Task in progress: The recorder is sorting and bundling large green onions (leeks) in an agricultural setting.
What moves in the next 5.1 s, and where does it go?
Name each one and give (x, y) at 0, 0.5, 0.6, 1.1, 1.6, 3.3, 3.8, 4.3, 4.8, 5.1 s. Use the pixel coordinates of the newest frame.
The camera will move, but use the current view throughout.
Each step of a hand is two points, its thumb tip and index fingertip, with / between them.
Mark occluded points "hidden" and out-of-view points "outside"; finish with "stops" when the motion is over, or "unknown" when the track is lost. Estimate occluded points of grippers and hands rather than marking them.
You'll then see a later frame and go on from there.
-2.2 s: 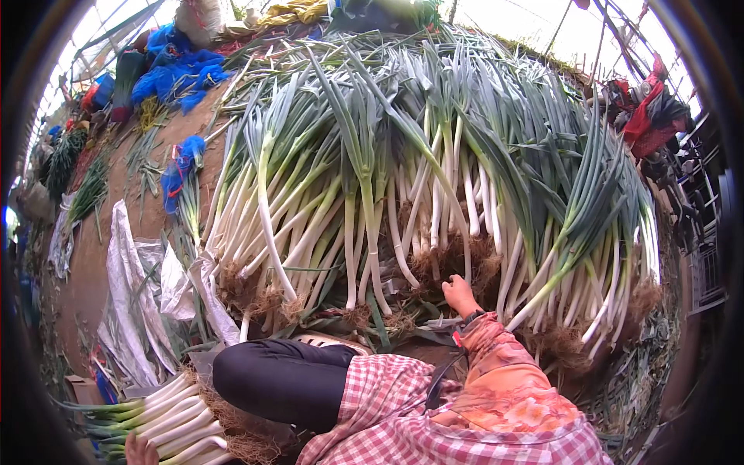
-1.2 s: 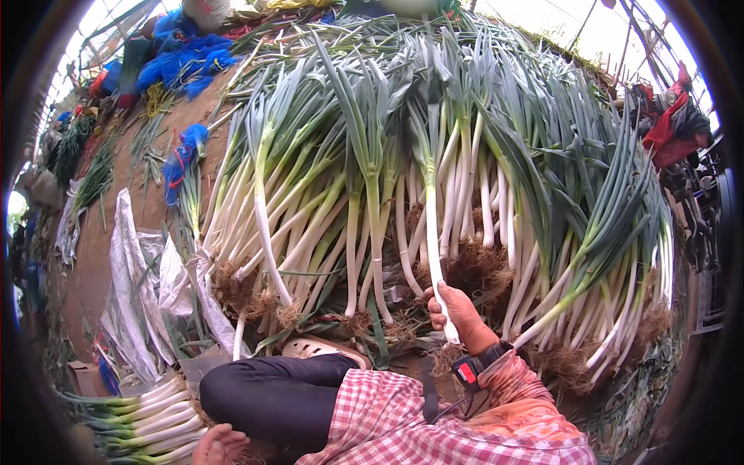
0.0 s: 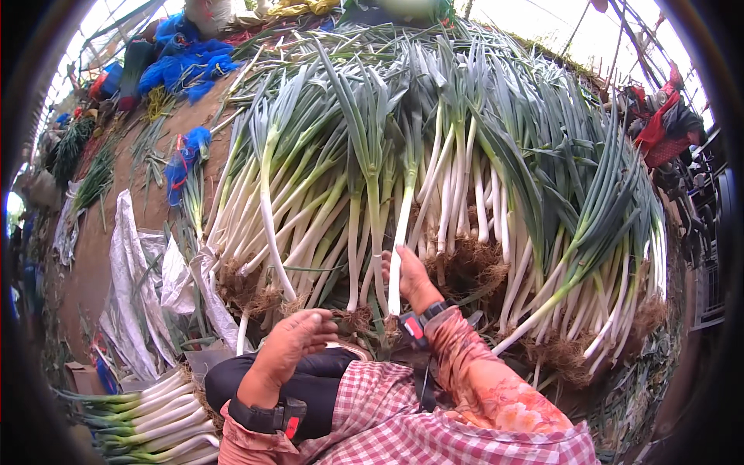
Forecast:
long curved leek: (409, 192) (344, 155) (309, 144) (276, 197) (274, 183) stops
thick leek with broad leaves: hidden hidden hidden hidden hidden (416, 172) (385, 183) (176, 306) (162, 344) (110, 366)
left hand: (317, 315)/(329, 315) (265, 303)/(284, 301) (263, 304)/(283, 302) (277, 302)/(299, 301) (289, 301)/(308, 302) (308, 302)/(325, 301) (313, 303)/(329, 302) (154, 282)/(185, 264) (100, 326)/(104, 305) (60, 390)/(55, 361)
right hand: (397, 245)/(393, 247) (318, 268)/(338, 234) (299, 260)/(318, 226) (380, 265)/(390, 251) (423, 244)/(424, 227) (431, 248)/(435, 252) (413, 296)/(403, 287) (355, 437)/(335, 417) (324, 401)/(312, 378) (279, 369)/(252, 346)

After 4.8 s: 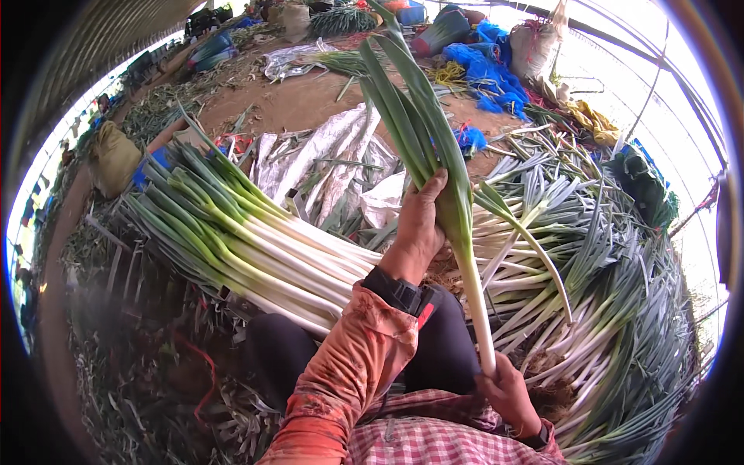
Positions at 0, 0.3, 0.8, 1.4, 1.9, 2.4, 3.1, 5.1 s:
thick leek with broad leaves: (459, 238) (422, 195) (243, 174) (259, 193) (275, 209) (282, 212) stops
left hand: (439, 169)/(450, 166) (344, 120)/(373, 111) (136, 99)/(163, 97) (203, 134)/(199, 139) (269, 217)/(269, 196) (269, 212)/(268, 197) (268, 214)/(266, 199) (280, 207)/(267, 199)
right hand: (479, 378)/(486, 358) (494, 333)/(505, 306) (380, 285)/(375, 252) (356, 255)/(348, 231) (357, 254)/(349, 236) (371, 254)/(364, 240) (369, 248)/(366, 241) (376, 260)/(381, 258)

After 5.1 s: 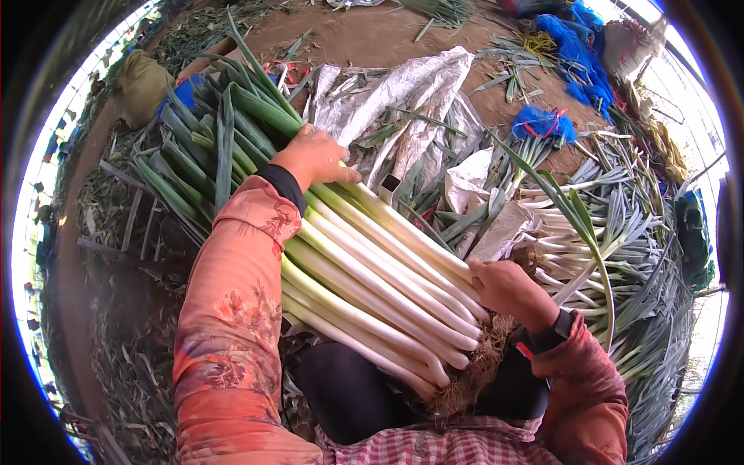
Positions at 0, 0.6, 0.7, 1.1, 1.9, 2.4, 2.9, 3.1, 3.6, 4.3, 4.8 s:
thick leek with broad leaves: (358, 192) (341, 180) (335, 178) (335, 179) (343, 190) (337, 184) (335, 199) (351, 191) (356, 198) (367, 197) (367, 197)
left hand: (358, 182)/(337, 163) (321, 125)/(306, 122) (299, 115)/(290, 115) (277, 117)/(269, 114) (282, 115)/(275, 99) (287, 112)/(267, 84) (234, 118)/(222, 108) (269, 106)/(255, 89) (271, 119)/(252, 114) (280, 124)/(277, 110) (566, 427)/(546, 430)
right hand: (473, 280)/(477, 275) (449, 270)/(456, 267) (447, 272)/(456, 268) (451, 274)/(459, 270) (448, 270)/(459, 270) (447, 270)/(459, 269) (446, 275)/(459, 274) (449, 269)/(461, 270) (446, 272)/(459, 273) (499, 241)/(495, 237) (556, 376)/(555, 375)

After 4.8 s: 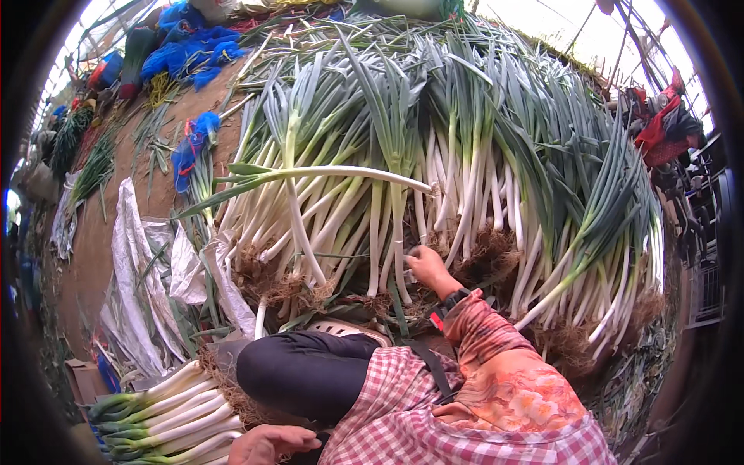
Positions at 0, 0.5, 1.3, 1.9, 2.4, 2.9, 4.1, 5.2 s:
long straight leek: (453, 163) (471, 157) (410, 172) (247, 135) (71, 319) (145, 406) (149, 405) (147, 416)
left hand: (263, 442)/(288, 437) (369, 319)/(376, 316) (344, 312)/(352, 306) (183, 439)/(179, 421) (150, 438)/(136, 427) (144, 422)/(144, 421) (137, 434)/(131, 426) (143, 426)/(141, 430)
right hand: (409, 257)/(412, 254) (452, 247)/(458, 247) (409, 219)/(396, 222) (229, 256)/(223, 252) (88, 386)/(79, 368) (168, 407)/(155, 393) (173, 394)/(159, 386) (171, 409)/(155, 405)

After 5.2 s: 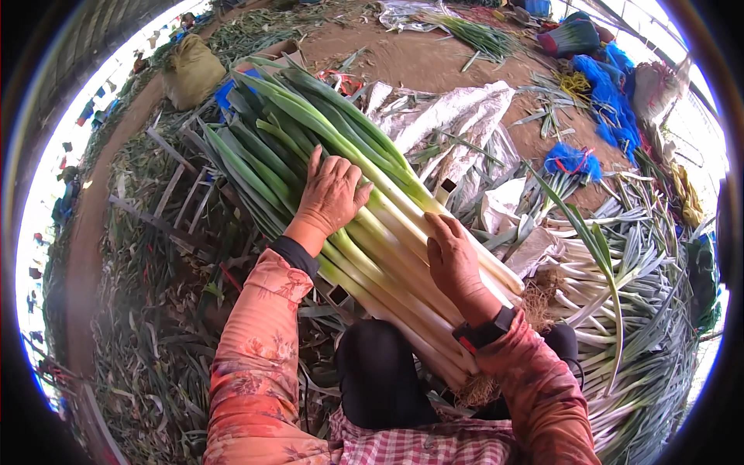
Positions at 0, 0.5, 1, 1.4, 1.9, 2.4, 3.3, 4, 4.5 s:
left hand: (369, 185)/(354, 178) (363, 183)/(371, 163) (365, 181)/(370, 160) (361, 177)/(364, 158) (362, 179)/(364, 164) (367, 177)/(366, 165) (385, 280)/(389, 226) (389, 251)/(392, 199) (393, 208)/(386, 186)
right hand: (434, 242)/(429, 216) (428, 246)/(417, 224) (498, 311)/(493, 293) (490, 306)/(485, 288) (492, 306)/(487, 291) (474, 324)/(489, 286) (475, 321)/(487, 286) (475, 319)/(486, 286) (476, 326)/(485, 290)

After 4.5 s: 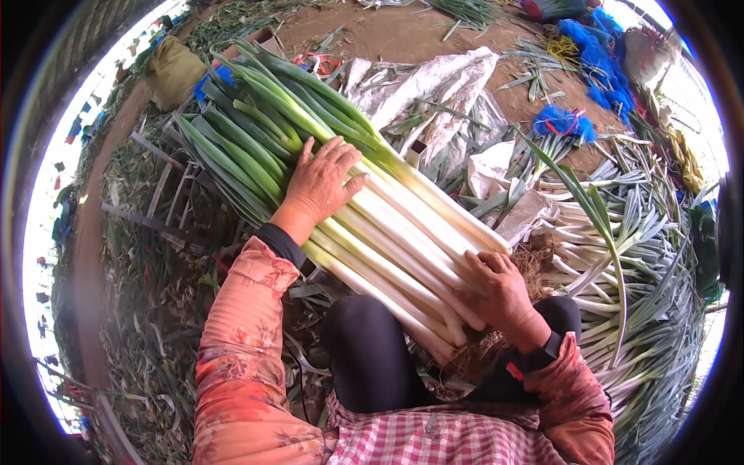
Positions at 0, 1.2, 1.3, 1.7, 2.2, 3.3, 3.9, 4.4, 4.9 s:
left hand: (363, 176)/(354, 154) (330, 151)/(324, 148) (331, 151)/(323, 149) (328, 152)/(321, 150) (333, 151)/(336, 137) (320, 148)/(325, 136) (291, 138)/(291, 128) (313, 142)/(321, 128) (323, 157)/(328, 138)
right hand: (461, 294)/(469, 255) (474, 268)/(469, 241) (470, 262)/(463, 229) (408, 203)/(393, 171) (401, 210)/(380, 190) (483, 289)/(477, 274) (559, 387)/(562, 383) (565, 385)/(567, 377) (492, 351)/(496, 327)

